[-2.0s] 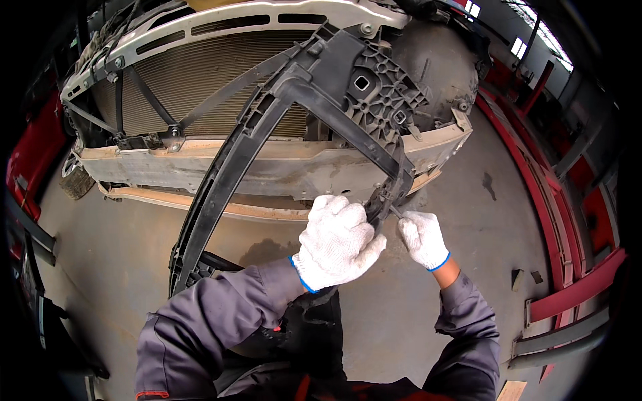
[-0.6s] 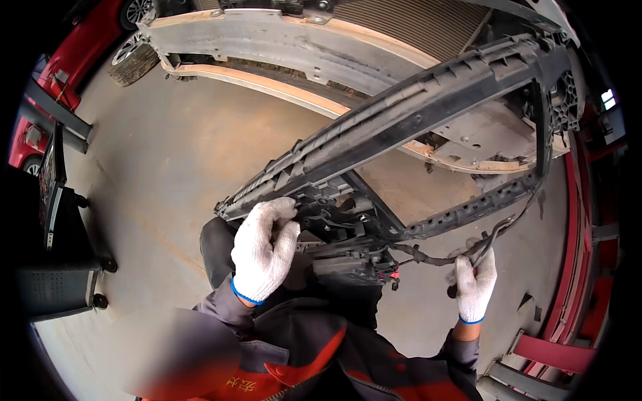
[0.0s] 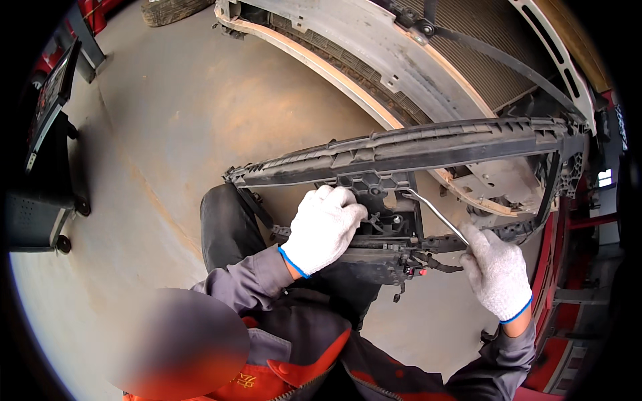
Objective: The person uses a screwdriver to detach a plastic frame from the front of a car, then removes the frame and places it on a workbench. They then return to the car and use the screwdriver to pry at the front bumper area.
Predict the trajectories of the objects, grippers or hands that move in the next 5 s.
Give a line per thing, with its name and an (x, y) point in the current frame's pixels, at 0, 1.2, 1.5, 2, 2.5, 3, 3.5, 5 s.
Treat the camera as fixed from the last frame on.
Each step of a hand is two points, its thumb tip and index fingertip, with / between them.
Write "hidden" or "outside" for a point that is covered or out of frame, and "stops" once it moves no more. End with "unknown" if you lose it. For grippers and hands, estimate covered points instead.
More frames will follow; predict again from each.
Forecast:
black plastic radiator support frame: (386, 195) (374, 197) (369, 199) (362, 196) (358, 194) (340, 190) (358, 185) (378, 190)
pry tool with orange and black handle: (466, 244) (411, 211) (387, 211) (389, 219) (396, 170) (300, 227) (281, 281) (326, 159)
left hand: (350, 224)/(362, 209) (322, 210)/(327, 214) (333, 215)/(336, 218) (340, 221)/(342, 218) (334, 219)/(331, 210) (306, 223)/(310, 255) (338, 239)/(314, 268) (343, 177)/(336, 178)
right hand: (466, 259)/(465, 228) (405, 218)/(414, 210) (378, 218)/(388, 209) (387, 222)/(394, 222) (394, 200)/(383, 189) (360, 219)/(352, 194) (359, 235)/(343, 208) (368, 216)/(376, 217)

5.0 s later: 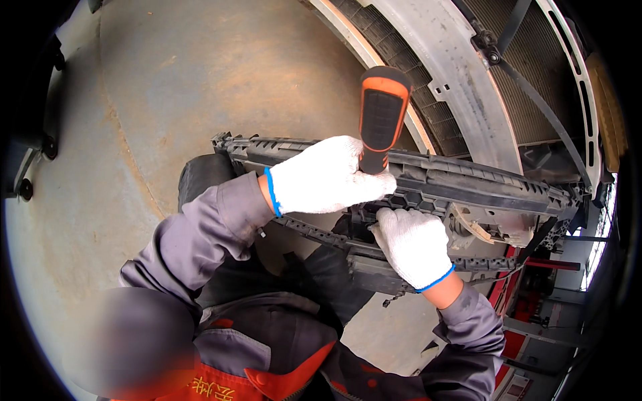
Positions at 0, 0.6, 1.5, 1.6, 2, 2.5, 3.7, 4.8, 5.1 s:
black plastic radiator support frame: (401, 204) (396, 203) (393, 202) (392, 201) (386, 195) (385, 197) (453, 226) (411, 210) (406, 212)
pry tool with orange and black handle: (373, 165) (372, 145) (322, 162) (321, 163) (319, 159) (317, 154) (481, 261) (401, 308) (401, 308)
left hand: (390, 192)/(376, 188) (389, 166)/(373, 179) (347, 176)/(352, 185) (345, 177)/(350, 185) (342, 172)/(347, 179) (345, 171)/(350, 174) (467, 252)/(467, 234) (382, 239)/(394, 232) (376, 242)/(384, 237)
right hand: (383, 226)/(392, 230) (379, 228)/(392, 231) (380, 227)/(393, 227) (383, 224)/(392, 223) (387, 227)/(387, 219) (388, 225)/(389, 220) (555, 305)/(516, 249) (402, 337)/(406, 315) (404, 338)/(403, 314)

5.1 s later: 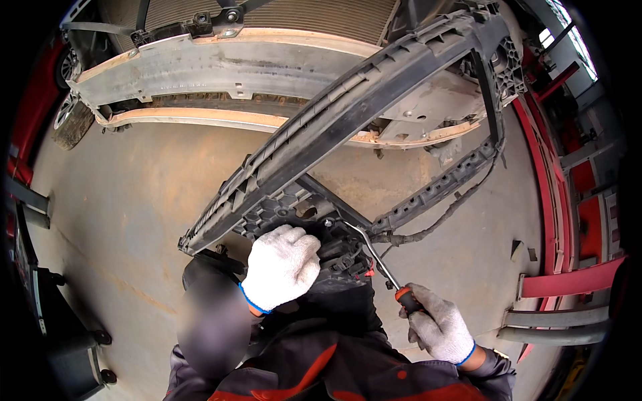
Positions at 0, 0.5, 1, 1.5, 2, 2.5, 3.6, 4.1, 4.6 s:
black plastic radiator support frame: (321, 206) (321, 206) (322, 207) (326, 209) (323, 208) (322, 207) (315, 209) (311, 211) (307, 214)
pry tool with orange and black handle: (399, 289) (417, 276) (418, 270) (422, 262) (427, 252) (411, 271) (387, 269) (415, 290) (381, 284)
left hand: (308, 258)/(313, 248) (309, 255)/(306, 251) (317, 256)/(300, 259) (320, 260)/(303, 262) (318, 258)/(300, 260) (320, 243)/(305, 250) (299, 252)/(299, 244) (301, 248)/(299, 243) (292, 239)/(293, 234)
right hand: (422, 317)/(407, 292) (440, 296)/(423, 279) (449, 291)/(427, 269) (441, 283)/(431, 257) (451, 264)/(440, 244) (428, 285)/(410, 276) (381, 276)/(390, 272) (417, 302)/(421, 295) (384, 294)/(382, 292)

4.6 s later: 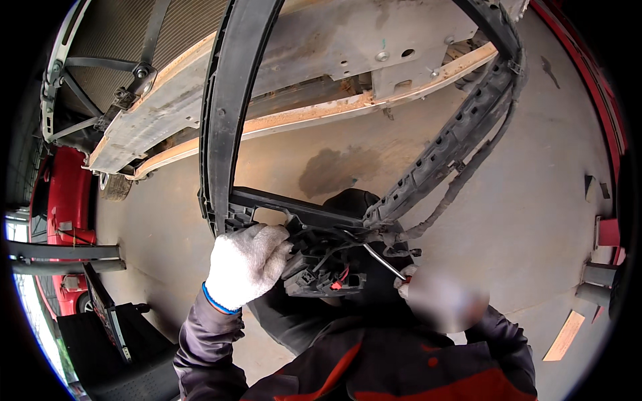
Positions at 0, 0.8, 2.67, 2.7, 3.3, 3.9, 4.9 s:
black plastic radiator support frame: (301, 216) (300, 217) (303, 230) (301, 233) (294, 232) (291, 228) (297, 225)
pry tool with orange and black handle: (403, 278) (379, 256) (392, 231) (391, 231) (377, 215) (386, 211) (393, 243)
left hand: (281, 249)/(280, 245) (282, 221)/(297, 197) (273, 217)/(271, 206) (270, 219)/(267, 210) (267, 222)/(262, 216) (266, 213)/(258, 208) (292, 199)/(293, 196)
right hand: (403, 291)/(406, 286) (376, 269)/(383, 263) (386, 244)/(403, 239) (386, 243)/(402, 238) (376, 222)/(389, 218) (382, 219)/(399, 213) (401, 258)/(390, 238)

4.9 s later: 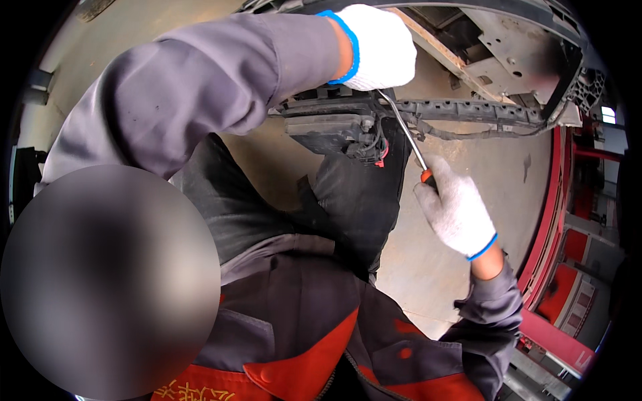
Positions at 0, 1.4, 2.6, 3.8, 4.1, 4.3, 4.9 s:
black plastic radiator support frame: (346, 95) (351, 86) (374, 61) (183, 39) hidden hidden outside
pry tool with orange and black handle: (424, 170) (433, 145) (514, 242) hidden (595, 97) (564, 65) hidden
black wiring harness with red connector: (466, 135) (466, 135) (510, 225) hidden hidden (573, 91) (545, 100)
left hand: (372, 68)/(367, 68) (334, 55)/(324, 50) (355, 71)/(351, 66) (132, 220)/(134, 203) unknown
right hand: (424, 188)/(425, 165) (447, 161)/(443, 152) (500, 224)/(508, 223) unknown

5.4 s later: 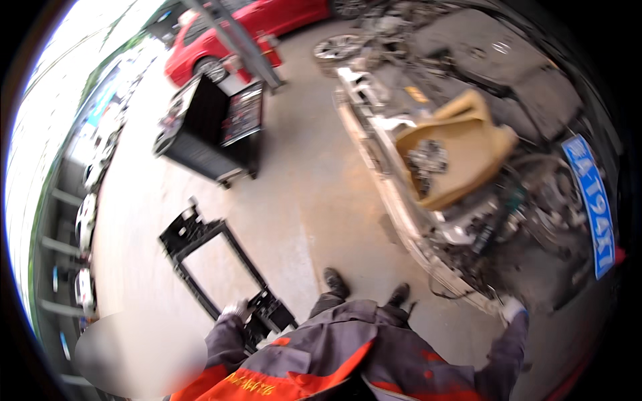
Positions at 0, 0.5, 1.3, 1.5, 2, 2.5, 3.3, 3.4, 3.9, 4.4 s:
black plastic radiator support frame: (236, 286) (186, 249) (219, 257) (238, 264) (251, 267) (271, 249) (251, 238) (239, 257) (274, 324) outside
pry tool with orange and black handle: hidden hidden (344, 179) (297, 141) (265, 138) (246, 117) hidden hidden hidden hidden
left hand: (254, 309)/(246, 307) (208, 258)/(203, 258) (206, 279)/(210, 277) (225, 291)/(228, 289) (232, 290)/(235, 287) (269, 273)/(270, 269) (236, 227)/(247, 229) (215, 242)/(226, 244) (226, 311)/(241, 312) outside
right hand: (502, 306)/(503, 305) (441, 300)/(442, 302) (335, 176)/(338, 174) (294, 146)/(299, 146) (261, 139)/(264, 141) (246, 118)/(248, 120) (210, 212)/(212, 215) (205, 231)/(205, 240) (235, 277)/(243, 286) (289, 370)/(295, 375)

